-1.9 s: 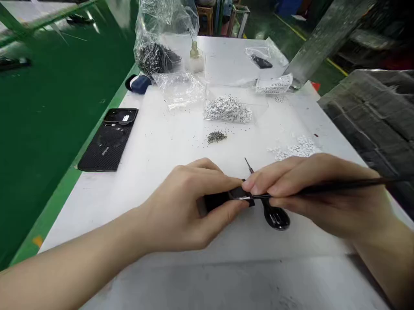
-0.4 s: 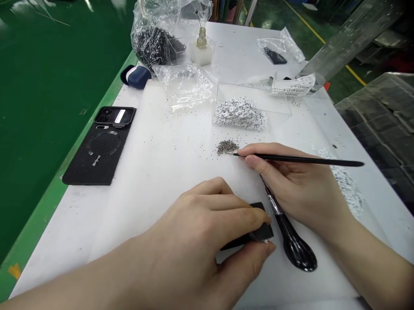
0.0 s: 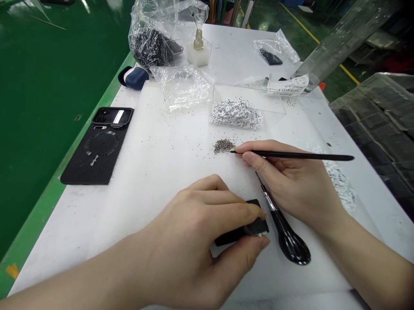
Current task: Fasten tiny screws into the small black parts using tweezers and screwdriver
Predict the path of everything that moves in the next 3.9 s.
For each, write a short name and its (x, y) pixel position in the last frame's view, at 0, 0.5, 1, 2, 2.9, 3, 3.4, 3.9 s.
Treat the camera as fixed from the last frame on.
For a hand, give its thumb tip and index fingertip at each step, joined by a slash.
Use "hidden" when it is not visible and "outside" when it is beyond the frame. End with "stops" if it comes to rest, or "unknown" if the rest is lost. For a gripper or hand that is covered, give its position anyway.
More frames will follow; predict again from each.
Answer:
black tweezers: (292, 155) (294, 155) (294, 153) (404, 206) (391, 245) (387, 243) (383, 241) (385, 239)
left hand: (265, 239)/(255, 258) (268, 243)/(253, 259) (263, 236)/(251, 256) (264, 237)/(275, 226) (266, 240)/(252, 248) (266, 240)/(253, 249) (266, 239)/(253, 260) (267, 241)/(259, 252)
right hand: (246, 155)/(237, 150) (244, 156)/(235, 150) (247, 159)/(238, 156) (312, 200)/(310, 194) (305, 241)/(307, 255) (308, 242)/(309, 252) (306, 240)/(306, 252) (303, 239)/(303, 249)

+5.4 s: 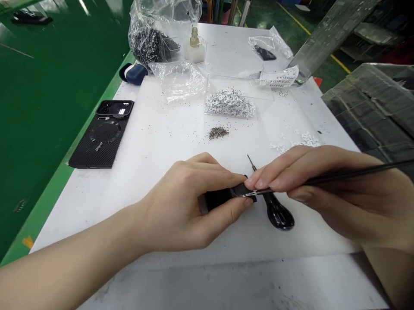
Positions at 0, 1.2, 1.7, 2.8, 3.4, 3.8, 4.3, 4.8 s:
black tweezers: (330, 178) (332, 168) (335, 181) (341, 164) (334, 171) (344, 172) (361, 183) (347, 167)
left hand: (248, 202)/(245, 215) (247, 201)/(238, 217) (247, 201)/(240, 214) (248, 202)/(251, 205) (247, 202)/(250, 205) (248, 201)/(244, 211) (248, 201)/(261, 203) (246, 202)/(249, 207)
right hand: (279, 193)/(271, 192) (280, 191)/(272, 192) (277, 197)/(270, 200) (280, 189)/(276, 185) (280, 193)/(278, 191) (282, 194)/(276, 193) (283, 202)/(273, 198) (278, 189)/(272, 184)

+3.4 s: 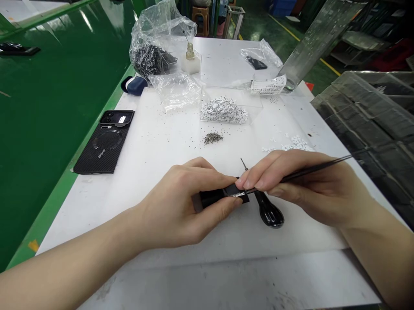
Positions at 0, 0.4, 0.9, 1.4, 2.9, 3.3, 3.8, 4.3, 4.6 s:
black tweezers: (307, 171) (315, 171) (326, 181) (316, 167) (314, 174) (315, 172) (316, 175) (309, 175) (314, 175)
left hand: (238, 201)/(241, 205) (238, 200)/(236, 210) (238, 200)/(250, 202) (237, 202)/(240, 207) (237, 201)/(231, 213) (239, 201)/(229, 217) (238, 202)/(226, 217) (239, 201)/(229, 217) (239, 200)/(234, 215)
right hand: (267, 192)/(261, 190) (268, 193)/(260, 192) (269, 201)/(256, 196) (264, 189)/(256, 184) (266, 194)/(257, 190) (267, 191)/(259, 190) (267, 197)/(259, 193) stops

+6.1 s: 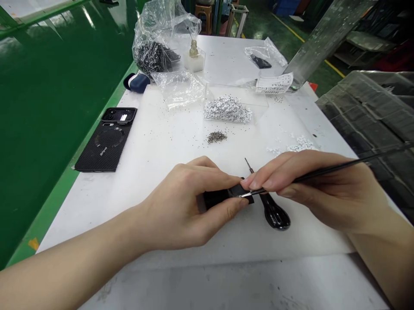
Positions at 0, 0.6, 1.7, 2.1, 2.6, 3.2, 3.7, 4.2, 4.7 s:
black tweezers: (320, 172) (331, 183) (287, 184) (279, 184) stops
screwdriver with black bulb handle: (270, 205) (270, 205) (267, 195) (306, 171) (281, 173) (275, 175) (273, 176) (276, 175) (298, 174)
small black holder block: (237, 191) (238, 192) (236, 188) (234, 187) (236, 188) (231, 190) (231, 190) (230, 188) (233, 188)
left hand: (244, 203)/(235, 214) (246, 201)/(236, 216) (243, 200)/(257, 199) (242, 200)/(254, 194) (239, 200)/(250, 206) (238, 200)/(246, 209) (239, 199)/(252, 207) (240, 199)/(251, 207) (241, 200)/(253, 204)
right hand: (275, 194)/(270, 192) (275, 201)/(270, 198) (253, 187)/(242, 171) (300, 154)/(299, 148) (282, 163)/(304, 160) (285, 163)/(288, 156) (289, 163)/(295, 155) (288, 165)/(300, 157) (306, 163)/(321, 153)

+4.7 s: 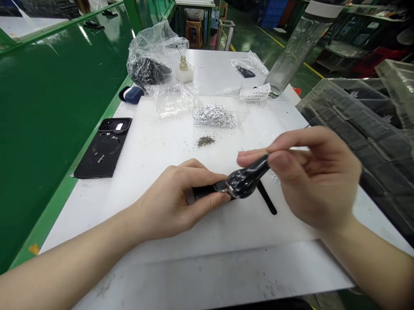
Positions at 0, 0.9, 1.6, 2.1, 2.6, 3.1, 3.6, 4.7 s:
screwdriver with black bulb handle: (259, 169) (247, 184) (244, 187) stops
small black holder block: (221, 187) (217, 185) (210, 184) (210, 184) (217, 186) (222, 179) (222, 177) (223, 185)
tiny silver-white part: (224, 191) (226, 188) (224, 97) hidden hidden hidden hidden hidden
tiny silver-white part: hidden hidden hidden (266, 142) (253, 157) (227, 184) (223, 183) (223, 187)
left hand: (224, 195)/(234, 199) (221, 192)/(226, 197) (227, 97)/(226, 86) (229, 95)/(232, 88) (219, 192)/(227, 181) (223, 189)/(232, 181) (227, 189)/(239, 176) (231, 199)/(239, 188)
right hand: (267, 160)/(273, 152) (237, 171)/(236, 173) (260, 152)/(254, 151) (269, 143)/(264, 144) (256, 161)/(253, 156) (237, 183)/(223, 182) (235, 179)/(222, 176) (230, 186)/(226, 186)

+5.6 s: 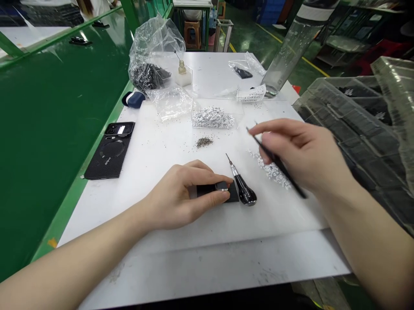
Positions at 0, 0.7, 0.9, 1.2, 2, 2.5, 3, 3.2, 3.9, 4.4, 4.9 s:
black tweezers: (278, 164) (246, 136) (246, 139) (245, 140) (245, 141) (245, 142) (247, 141) stops
left hand: (227, 196)/(237, 187) (224, 198)/(240, 191) (221, 195)/(229, 198) (223, 193)/(230, 193) stops
right hand: (262, 137)/(249, 137) (214, 141)/(209, 139) (217, 144)/(212, 141) (215, 145)/(211, 140) (216, 146)/(212, 141) stops

